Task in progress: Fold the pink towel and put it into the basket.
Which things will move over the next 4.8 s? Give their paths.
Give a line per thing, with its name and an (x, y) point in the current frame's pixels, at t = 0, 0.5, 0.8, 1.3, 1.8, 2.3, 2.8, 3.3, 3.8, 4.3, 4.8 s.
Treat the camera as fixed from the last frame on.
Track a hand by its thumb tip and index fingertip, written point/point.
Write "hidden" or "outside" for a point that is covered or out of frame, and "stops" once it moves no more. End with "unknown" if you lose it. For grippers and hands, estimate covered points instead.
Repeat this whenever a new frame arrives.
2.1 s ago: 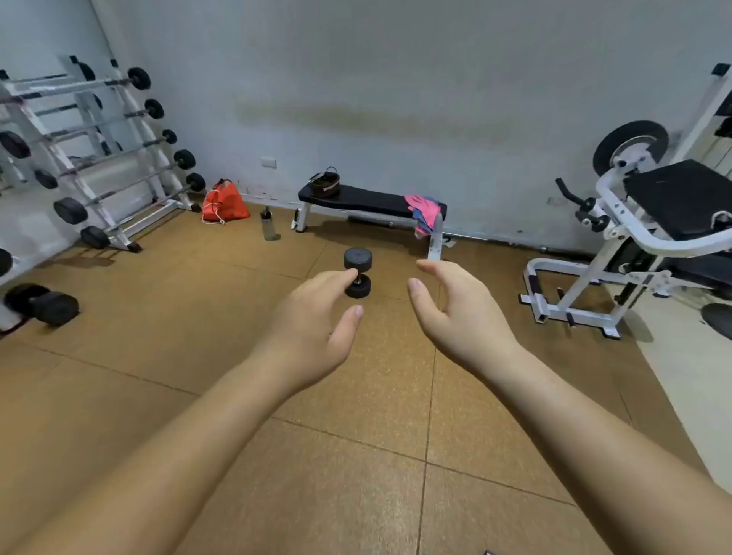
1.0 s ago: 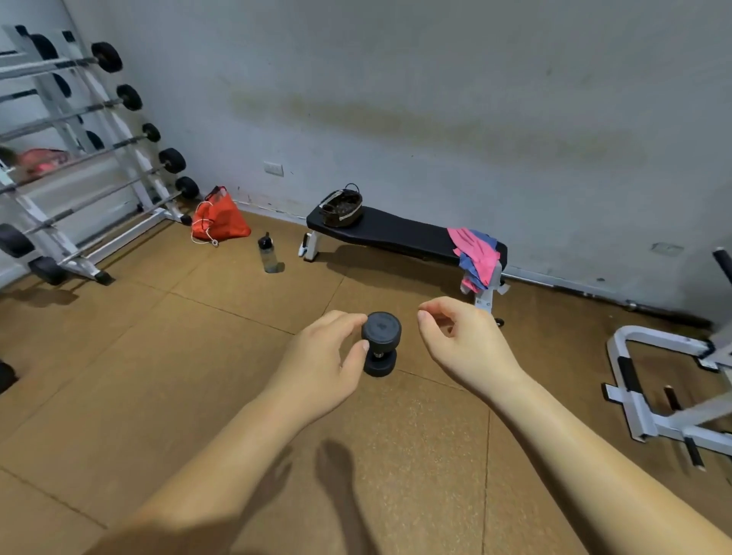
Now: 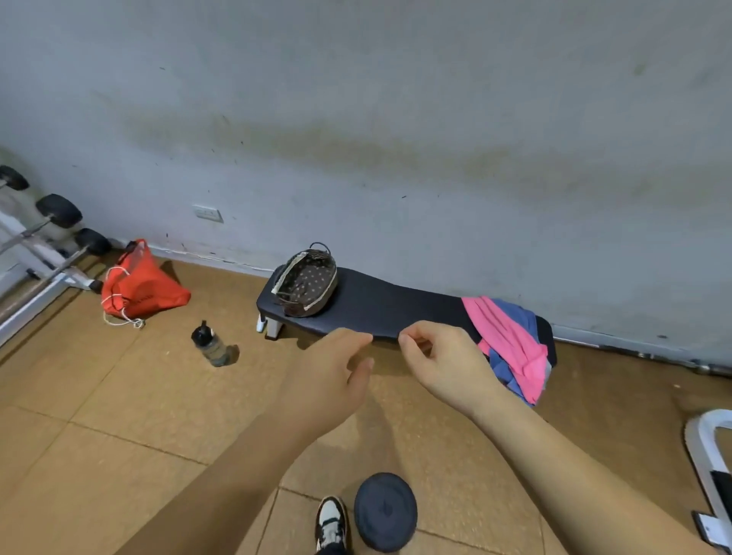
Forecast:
pink towel: (510, 341) (510, 341) (510, 341) (510, 341) (510, 341) (484, 312) (439, 324) (436, 324) (412, 326) (408, 327) (401, 326)
left hand: (369, 360)/(372, 336) (422, 237)/(424, 229) (456, 217)/(454, 214) (455, 244)/(459, 242) (469, 313)/(475, 309) (464, 301)/(471, 288) (443, 307)/(441, 301) (425, 296)/(418, 294) (399, 313)/(396, 310) (384, 311)/(372, 309) (364, 287)/(362, 288)
right hand: (403, 337)/(394, 341) (446, 231)/(441, 241) (473, 213)/(470, 223) (478, 251)/(478, 251) (488, 321)/(494, 317) (490, 294)/(488, 296) (454, 301)/(461, 300) (441, 308)/(456, 308) (427, 310)/(427, 315) (431, 313)/(443, 321) (431, 295)/(432, 296)

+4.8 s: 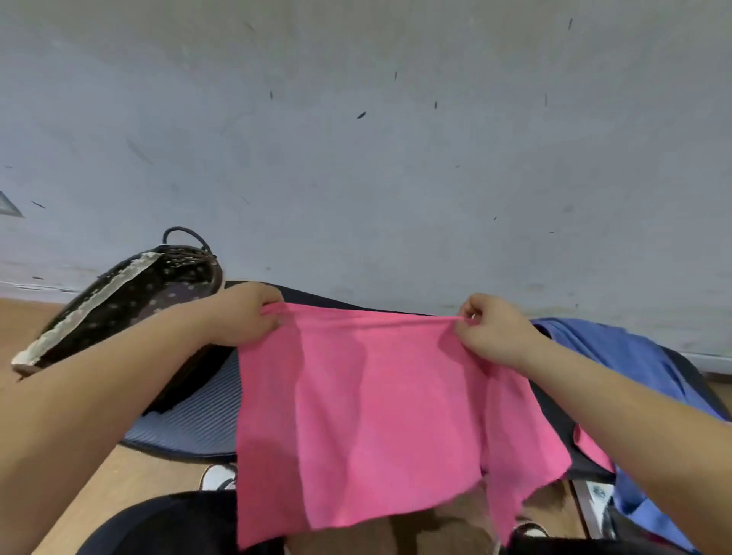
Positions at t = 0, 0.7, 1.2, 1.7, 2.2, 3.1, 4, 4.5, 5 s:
pink towel: (389, 418) (370, 389) (351, 376) (344, 377) (372, 379) (395, 374) (407, 386) (386, 377) (360, 376)
left hand: (284, 318)/(277, 323) (311, 353)/(299, 319) (290, 374)/(271, 338) (416, 380)/(413, 370) (478, 369)/(476, 367) (502, 341)/(507, 317) (566, 416)/(553, 393) (519, 408)/(514, 414) (516, 413)/(488, 442)
right hand: (457, 325)/(461, 328) (396, 350)/(406, 333) (368, 405)/(382, 359) (490, 406)/(513, 411) (508, 369)/(514, 370) (553, 395)/(566, 410) (573, 396)/(596, 420) (514, 348)/(514, 361) (498, 355)/(507, 356)

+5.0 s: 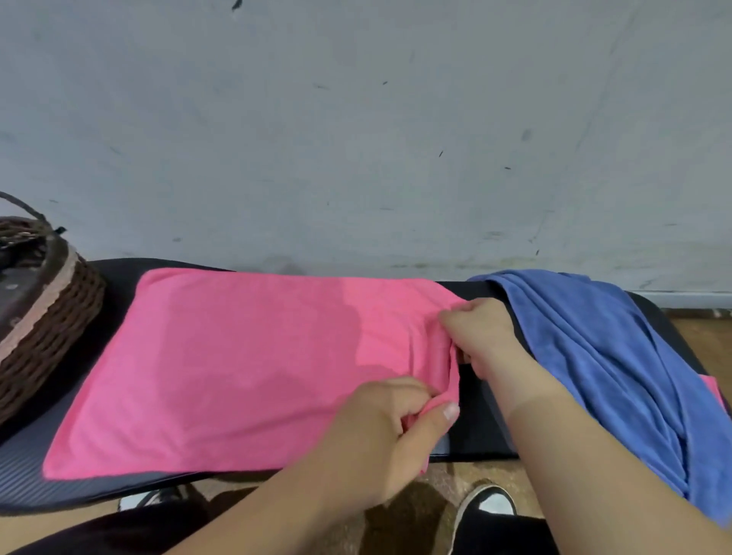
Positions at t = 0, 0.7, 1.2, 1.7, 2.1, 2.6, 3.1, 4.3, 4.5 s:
pink towel: (269, 368) (319, 371) (340, 379) (278, 388) (235, 386) (243, 387) (259, 377) (353, 365) (345, 364)
left hand: (450, 406)/(413, 450) (504, 417)/(493, 447) (470, 425)/(445, 455) (221, 409)/(176, 447) (175, 414)/(153, 470) (134, 438)/(108, 479) (153, 411)/(121, 426) (329, 387)/(330, 335) (359, 455)/(358, 378)
right hand: (441, 322)/(450, 323) (546, 282)/(567, 311) (497, 238)/(503, 270) (293, 250)/(300, 268) (201, 235)/(213, 252) (199, 292)/(201, 298) (263, 414)/(287, 346) (399, 383)/(429, 395) (391, 392)/(401, 355)

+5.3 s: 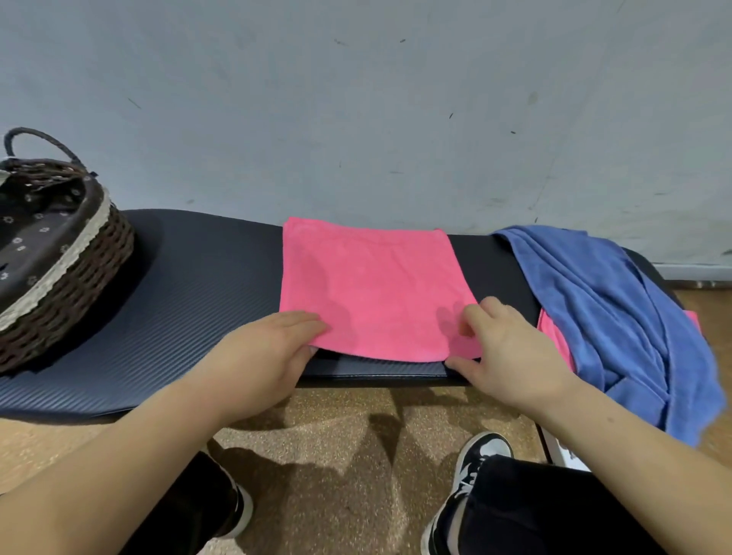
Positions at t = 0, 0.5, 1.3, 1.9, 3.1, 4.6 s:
pink towel: (375, 292) (373, 292) (361, 328) (347, 311) (337, 319) (382, 320)
left hand: (312, 343)/(328, 321) (287, 333)/(302, 327) (265, 323)/(269, 326) (258, 269)/(260, 274) (283, 309)/(265, 288) (374, 309)/(383, 283)
right hand: (448, 363)/(464, 335) (440, 377)/(444, 333) (483, 354)/(488, 365) (421, 265)/(422, 267) (372, 318)/(379, 271) (396, 292)/(420, 303)

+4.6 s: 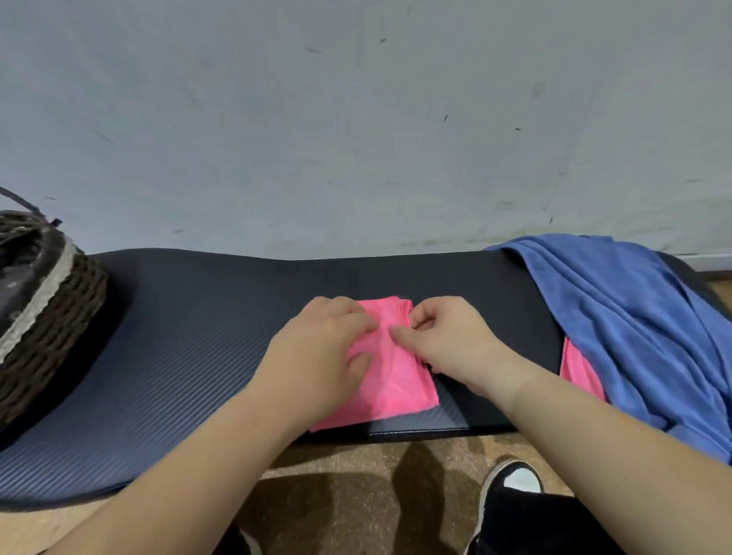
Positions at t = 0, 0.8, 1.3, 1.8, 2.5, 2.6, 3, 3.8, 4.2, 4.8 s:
pink towel: (377, 366) (348, 366) (314, 363) (347, 362) (358, 368) (350, 367) (350, 353) outside outside outside
left hand: (366, 356)/(375, 323) (335, 350)/(305, 340) (297, 340)/(282, 334) (361, 360)/(364, 353) (385, 389)/(355, 311) (374, 388)/(327, 356) (346, 382)/(324, 355) outside outside outside
right hand: (392, 330)/(421, 341) (381, 397)/(378, 306) (353, 409)/(358, 314) (366, 394)/(377, 308) (382, 326)/(382, 325) (375, 333)/(387, 331) (383, 367)/(365, 314) (134, 338)/(148, 289) outside/(12, 237) outside

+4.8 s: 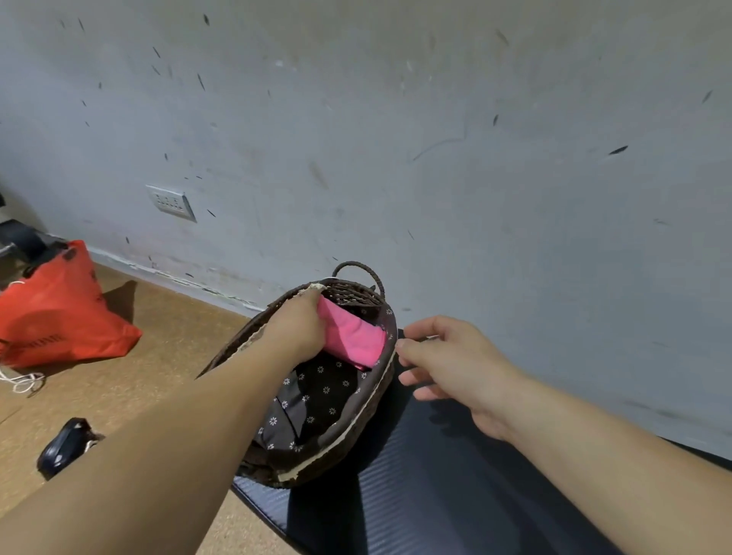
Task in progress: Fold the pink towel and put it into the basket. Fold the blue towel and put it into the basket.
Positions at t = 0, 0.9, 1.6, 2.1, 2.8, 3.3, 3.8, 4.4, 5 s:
blue towel: outside outside outside outside hidden outside outside outside (596, 553)
left hand: (316, 319)/(317, 289) (375, 343)/(384, 329) outside outside outside outside outside (536, 463)/(521, 470) (464, 379)/(473, 371)
right hand: (399, 343)/(399, 333) (537, 421)/(526, 418) outside outside unknown

